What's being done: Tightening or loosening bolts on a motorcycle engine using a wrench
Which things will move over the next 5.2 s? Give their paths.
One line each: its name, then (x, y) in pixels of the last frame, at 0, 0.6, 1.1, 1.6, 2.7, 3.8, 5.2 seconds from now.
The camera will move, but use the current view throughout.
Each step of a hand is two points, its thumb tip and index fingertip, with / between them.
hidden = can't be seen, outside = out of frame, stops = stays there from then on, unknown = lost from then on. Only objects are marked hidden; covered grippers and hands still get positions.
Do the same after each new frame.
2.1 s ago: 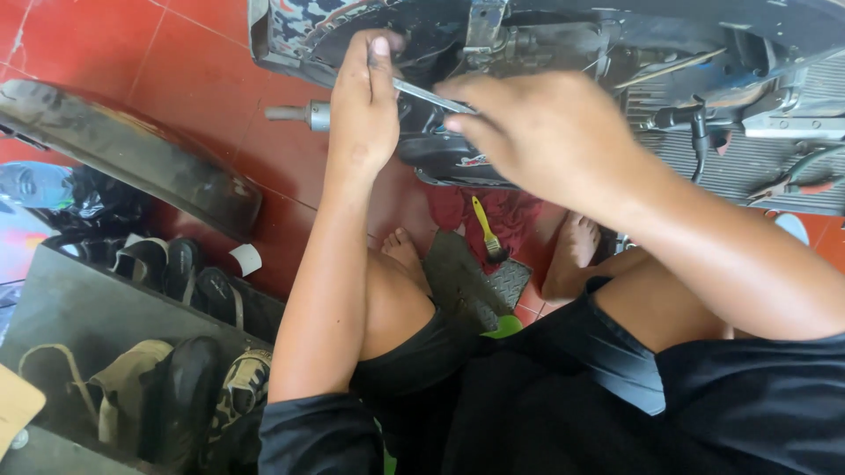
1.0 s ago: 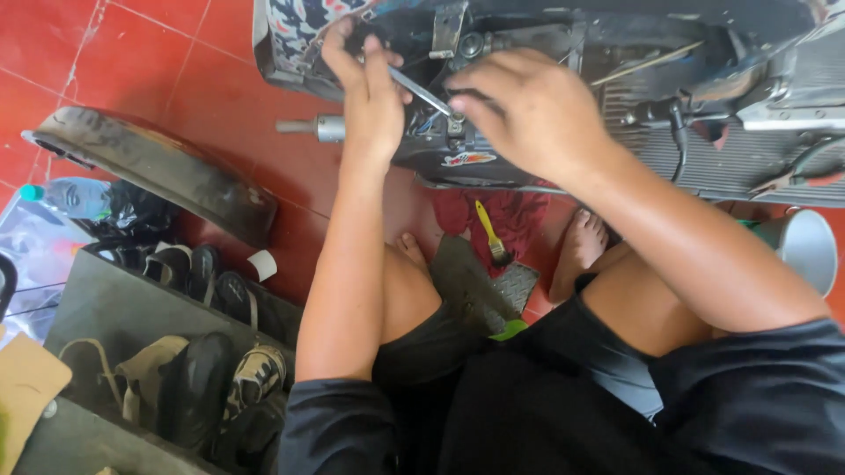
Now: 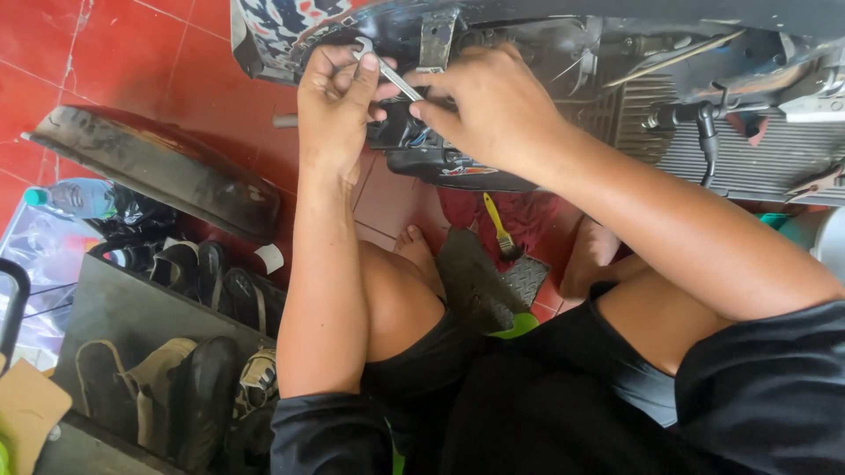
silver combination wrench: (393, 77) (435, 162) (463, 177) (446, 177) (440, 195) (438, 179) (404, 98)
left hand: (372, 62)/(362, 58) (454, 134)/(438, 87) (427, 166)/(435, 126) (437, 187)/(426, 181) (441, 194)/(449, 169) (384, 223)/(433, 211) (363, 37)/(370, 66)
right hand: (423, 104)/(406, 81) (484, 157)/(477, 75) (469, 205)/(483, 210) (439, 203)/(452, 214) (467, 190)/(455, 158) (475, 149)/(459, 138) (514, 147)/(468, 146)

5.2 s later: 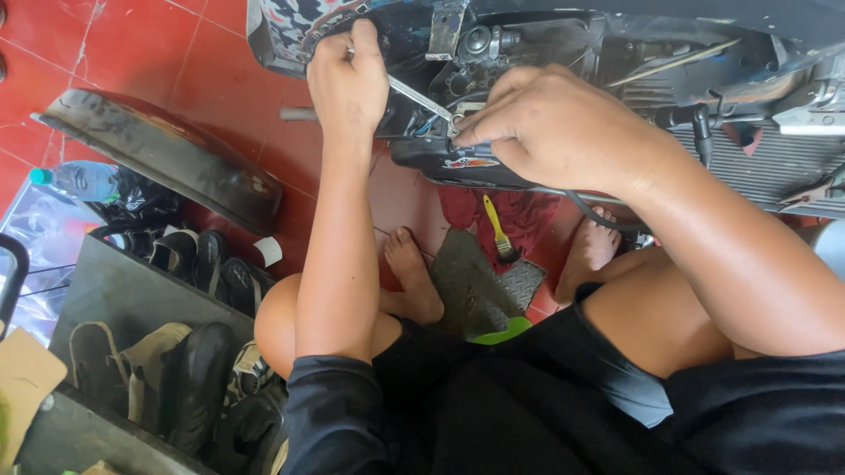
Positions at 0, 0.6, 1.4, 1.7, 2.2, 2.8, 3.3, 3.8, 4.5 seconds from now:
silver combination wrench: (403, 88) (403, 89) (399, 83) (407, 72) (373, 126) (439, 172) (455, 173) (435, 169) (421, 163)
left hand: (362, 26)/(370, 55) (356, 52)/(381, 85) (365, 42)/(374, 94) (376, 28)/(385, 61) (354, 79)/(379, 89) (430, 211)/(434, 201) (467, 203)/(450, 192) (427, 199)/(425, 185) (398, 176)/(410, 163)
right hand: (508, 138)/(463, 137) (521, 125)/(483, 110) (469, 149)/(461, 123) (466, 144)/(463, 115) (495, 121)/(475, 111) (467, 140)/(445, 123) (467, 121)/(451, 116) (484, 122)/(454, 115) (478, 122)/(453, 118)

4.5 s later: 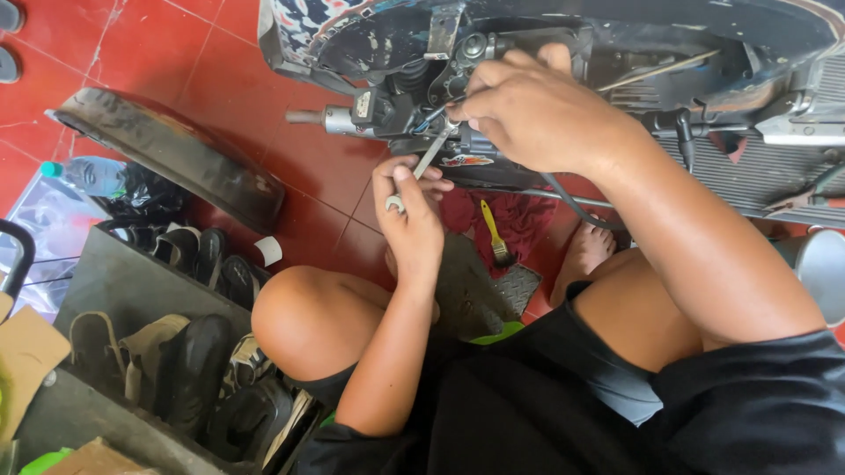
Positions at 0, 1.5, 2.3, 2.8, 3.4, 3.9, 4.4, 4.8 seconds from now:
silver combination wrench: (424, 162) (402, 149) (457, 197) (548, 80) (541, 102) (515, 86) (517, 87) (529, 88)
left hand: (401, 174)/(414, 163) (357, 124)/(395, 147) (447, 213)/(455, 197) (577, 207)/(549, 90) (493, 137)/(497, 115) (498, 128)/(487, 123) stops
right hand: (479, 122)/(455, 118) (458, 158)/(448, 110) (536, 127)/(526, 123) (557, 109)/(536, 99) (538, 109)/(557, 88) (486, 65)/(525, 57) (503, 47)/(529, 55) (539, 93)/(531, 85)

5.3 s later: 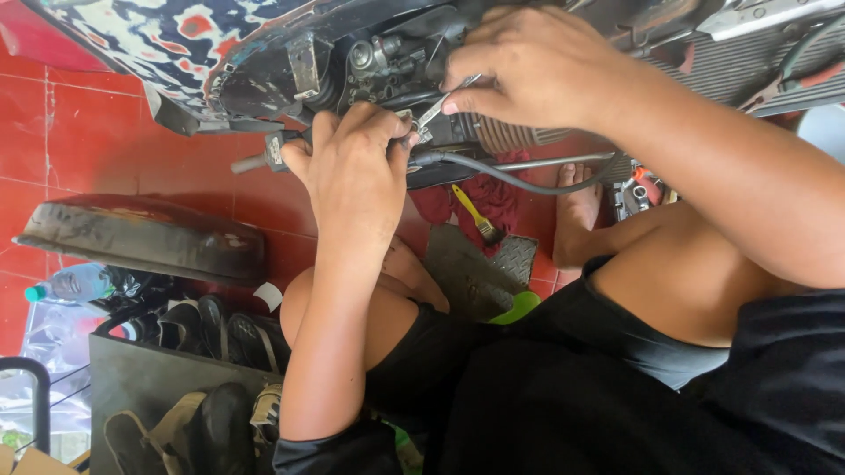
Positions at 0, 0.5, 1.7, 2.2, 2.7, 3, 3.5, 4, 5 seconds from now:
silver combination wrench: (445, 103) (453, 111) (424, 82) (433, 89) (446, 115) (442, 104) (432, 104) (421, 89) (427, 93)
left hand: (401, 141)/(403, 134) (410, 145)/(406, 119) (415, 141)/(408, 136) (404, 137)/(403, 125) (397, 141)/(404, 118) (408, 136)/(406, 115) (417, 150)/(403, 132) (417, 151)/(405, 130) (407, 128)/(407, 139)
right hand: (455, 101)/(466, 86) (460, 122)/(463, 105) (456, 55)/(424, 80) (451, 82)/(443, 86) (477, 117)/(454, 105) (465, 108)/(445, 99) (469, 98)/(430, 89) (455, 50)/(412, 70) (428, 101)/(448, 80)

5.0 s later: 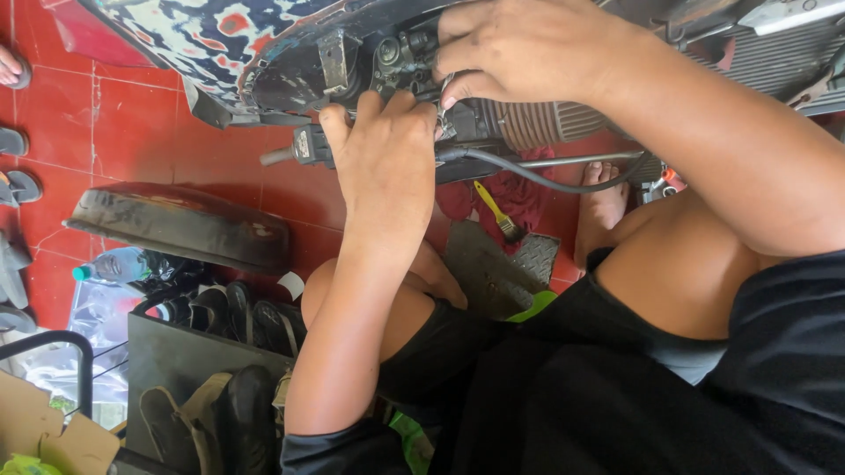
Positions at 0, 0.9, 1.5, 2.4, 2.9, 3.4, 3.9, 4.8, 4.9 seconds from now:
silver combination wrench: (446, 90) (461, 110) (460, 93) (457, 97) (444, 92) (442, 87) (443, 92) (446, 103) (444, 107)
left hand: (426, 124)/(425, 134) (423, 122)/(424, 133) (446, 142)/(431, 126) (436, 142)/(426, 125) (438, 147)/(425, 132) (431, 147)/(430, 132) (430, 144)/(430, 136) (423, 128)/(427, 141) (419, 126)/(423, 137)
right hand: (447, 98)/(467, 78) (477, 108)/(486, 97) (446, 75)/(453, 68) (474, 94)/(463, 79) (469, 73)/(442, 75) (464, 61)/(442, 65) (452, 77)/(455, 72) (438, 83)/(458, 71) (432, 81)/(458, 70)

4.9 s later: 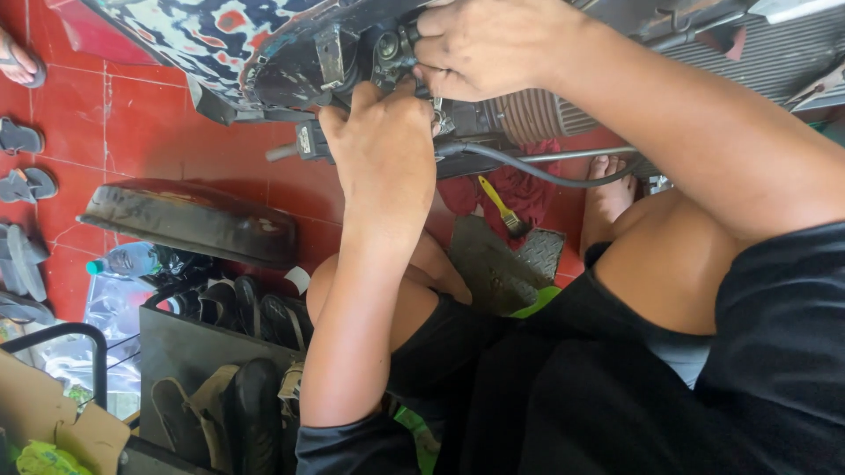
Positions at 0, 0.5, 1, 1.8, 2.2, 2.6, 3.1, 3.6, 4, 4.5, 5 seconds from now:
silver combination wrench: (438, 99) (443, 100) (450, 113) (439, 107) (435, 105) (437, 102) (438, 108) (442, 109) (443, 108) (449, 110) (455, 121)
left hand: (412, 118)/(417, 129) (417, 121)/(416, 129) (419, 124)/(421, 124) (432, 134)/(420, 125) (428, 133)/(419, 112) (431, 134)/(425, 117) (421, 121)/(414, 127) (426, 117)/(423, 123) (431, 123)/(426, 126) (427, 115)/(429, 126) (420, 123)/(425, 132)
right hand: (426, 73)/(452, 61) (431, 69)/(466, 66) (447, 85)/(483, 89) (421, 67)/(454, 62) (405, 62)/(429, 58) (406, 65)/(437, 57) (417, 70)/(450, 69) (429, 81)/(447, 67) (424, 75)/(445, 71) (427, 74)/(457, 65) (463, 107)/(490, 98)

